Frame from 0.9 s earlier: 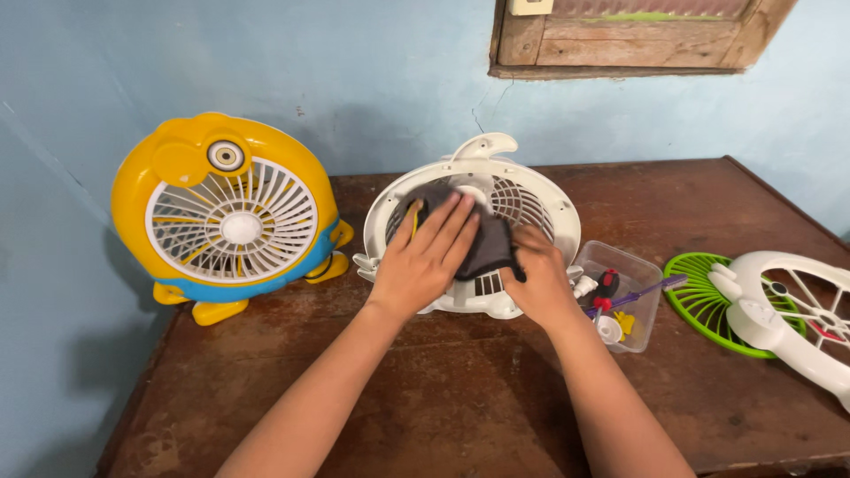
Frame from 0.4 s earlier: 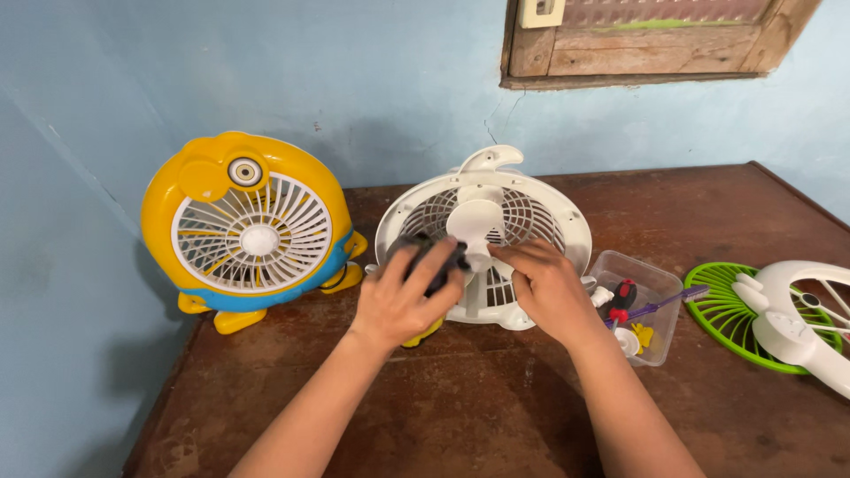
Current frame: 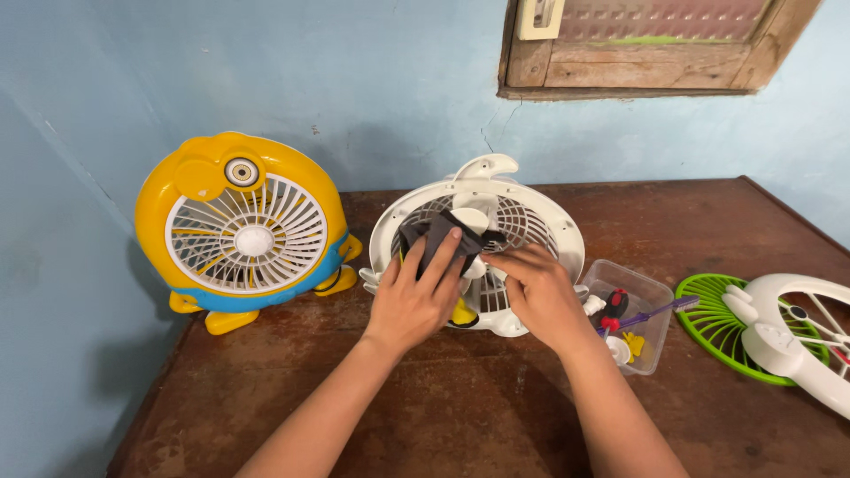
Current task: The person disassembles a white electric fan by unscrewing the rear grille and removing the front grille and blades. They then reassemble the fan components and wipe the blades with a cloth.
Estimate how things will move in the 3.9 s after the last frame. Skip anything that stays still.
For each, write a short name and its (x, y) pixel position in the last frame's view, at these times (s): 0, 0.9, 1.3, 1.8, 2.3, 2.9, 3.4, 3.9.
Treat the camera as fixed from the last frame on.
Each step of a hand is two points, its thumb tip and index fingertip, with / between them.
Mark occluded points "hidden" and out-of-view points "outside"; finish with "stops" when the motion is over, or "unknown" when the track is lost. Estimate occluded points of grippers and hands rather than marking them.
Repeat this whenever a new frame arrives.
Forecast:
dark gray and yellow cloth: (445, 252) (448, 248) (436, 254) (441, 260) (432, 262) (431, 271) (426, 262) (446, 235)
left hand: (457, 282)/(458, 251) (462, 277)/(470, 260) (442, 284)/(455, 256) (445, 282)/(444, 249) (445, 311)/(449, 275) (459, 323)/(447, 265) (447, 312)/(445, 258) (473, 269)/(458, 205)
right hand: (509, 273)/(485, 254) (505, 264)/(501, 260) (498, 263)/(490, 256) (501, 268)/(500, 262) (503, 274)/(498, 260) (497, 278)/(496, 269) (498, 281)/(501, 272) (487, 297)/(486, 280)

